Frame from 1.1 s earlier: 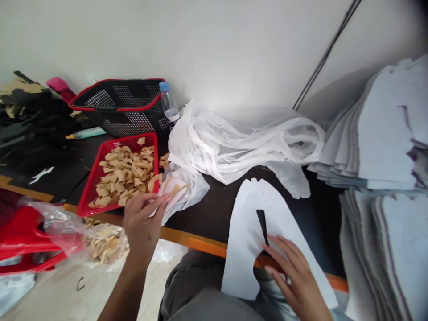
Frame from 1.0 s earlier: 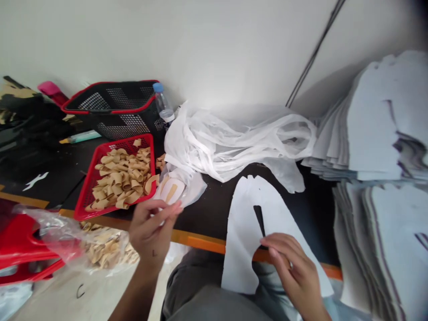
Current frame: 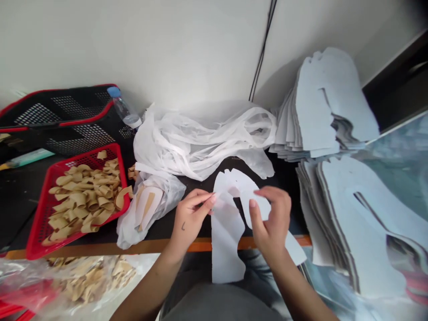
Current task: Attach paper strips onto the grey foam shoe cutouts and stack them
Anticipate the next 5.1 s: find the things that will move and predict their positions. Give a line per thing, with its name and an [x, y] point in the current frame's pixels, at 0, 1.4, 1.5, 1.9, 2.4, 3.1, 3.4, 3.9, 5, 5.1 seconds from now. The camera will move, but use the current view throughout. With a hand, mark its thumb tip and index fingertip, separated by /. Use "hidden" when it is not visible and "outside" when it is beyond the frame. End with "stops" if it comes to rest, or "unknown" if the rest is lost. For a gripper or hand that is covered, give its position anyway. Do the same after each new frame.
white U-shaped paper strip: [234, 186] [216, 201] [216, 201] [213, 207] [218, 207] [221, 202] [218, 199] [226, 197] [229, 190] [234, 188]
tan backing paper: hidden hidden hidden [210, 202] [220, 218] [219, 218] [216, 202] [220, 204] [205, 190] [202, 190]
left hand: [217, 198]/[220, 196] [216, 208]/[217, 209] [216, 208]/[217, 209] [218, 208]/[217, 209] [216, 212]/[217, 214] [218, 196]/[216, 207] [216, 198]/[212, 208] [212, 200]/[209, 212] [194, 181]/[195, 186] [189, 182]/[190, 187]
right hand: [247, 200]/[247, 193] [217, 211]/[215, 203] [217, 212]/[215, 203] [219, 212]/[212, 207] [226, 206]/[224, 210] [225, 203]/[224, 208] [241, 194]/[229, 193] [231, 184]/[228, 192] [236, 183]/[235, 184] [240, 181]/[239, 183]

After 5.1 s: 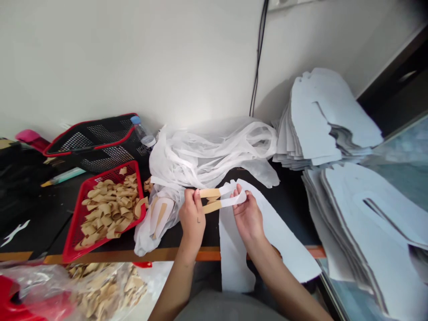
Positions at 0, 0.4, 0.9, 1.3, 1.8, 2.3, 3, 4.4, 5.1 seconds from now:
white U-shaped paper strip: [239, 197] [247, 195] [268, 202] [255, 198] [253, 204] [253, 204] [247, 201] stops
tan backing paper: [209, 200] [200, 204] [138, 208] hidden hidden hidden hidden hidden hidden
left hand: [198, 192]/[199, 197] [184, 196]/[185, 201] [133, 204]/[131, 204] [119, 192]/[98, 182] [248, 208]/[247, 204] [253, 201]/[242, 195] [241, 202]/[233, 196] [238, 203]/[237, 196] [238, 202]/[236, 198]
right hand: [244, 190]/[244, 192] [263, 188]/[257, 193] [282, 198]/[276, 198] [279, 204]/[264, 199] [274, 229]/[270, 200] [298, 199]/[294, 195] [254, 201]/[258, 204] [251, 202]/[253, 206] [251, 203]/[253, 205]

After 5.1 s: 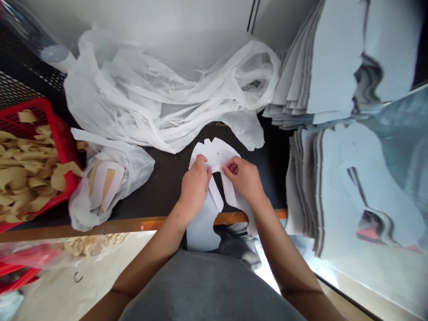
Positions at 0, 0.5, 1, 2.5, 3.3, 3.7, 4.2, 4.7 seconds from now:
left hand: [210, 169]/[208, 164] [208, 169]/[207, 163] [210, 170]/[209, 164] [204, 199]/[211, 178] [197, 181]/[207, 178] [196, 185]/[209, 179] [194, 188]/[207, 178] [201, 201]/[204, 176]
right hand: [225, 168]/[227, 171] [226, 161]/[232, 164] [216, 209]/[218, 201] [223, 215]/[210, 209] [224, 206]/[216, 203] [223, 213]/[213, 210] [226, 212]/[217, 208] [227, 212]/[217, 208]

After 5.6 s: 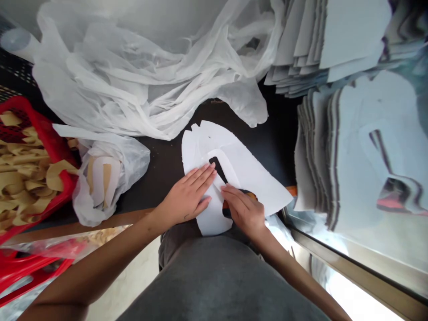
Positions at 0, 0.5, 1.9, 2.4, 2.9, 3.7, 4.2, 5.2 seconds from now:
grey foam shoe cutout: [213, 146] [213, 146] [205, 140] [205, 141] [204, 149] [205, 153] [205, 153] [204, 159]
white U-shaped paper strip: [213, 153] [213, 153] [235, 175] [229, 172] [229, 177] [228, 174] [233, 177] [205, 165]
left hand: [211, 198]/[216, 174] [211, 196]/[223, 178] [235, 169]/[236, 168] [231, 166]/[228, 167] [222, 173]/[238, 165] [219, 187]/[233, 172] [218, 186]/[234, 173] [184, 156]/[190, 125]
right hand: [231, 198]/[218, 194] [229, 199]/[218, 194] [249, 180]/[249, 172] [249, 174]/[243, 170] [233, 175]/[242, 186] [236, 178]/[240, 181] [231, 186]/[242, 183] [280, 169]/[268, 170]

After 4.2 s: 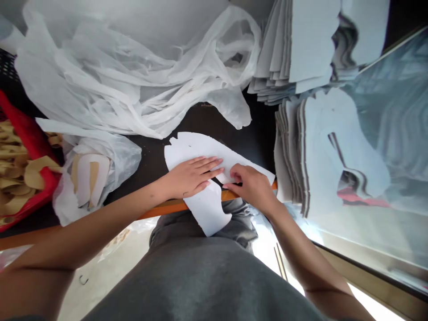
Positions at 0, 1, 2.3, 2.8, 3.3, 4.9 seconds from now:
white U-shaped paper strip: [222, 173] [196, 162] hidden hidden hidden hidden
small plastic bag of paper strips: [94, 174] [94, 174] [94, 174] [86, 176] [112, 174] outside
left hand: [209, 182]/[223, 170] [178, 150]/[183, 122] [158, 199]/[171, 196] [118, 188]/[115, 175] [114, 194]/[122, 185] [122, 92]/[118, 64]
right hand: [221, 182]/[230, 179] [261, 163]/[252, 165] unknown

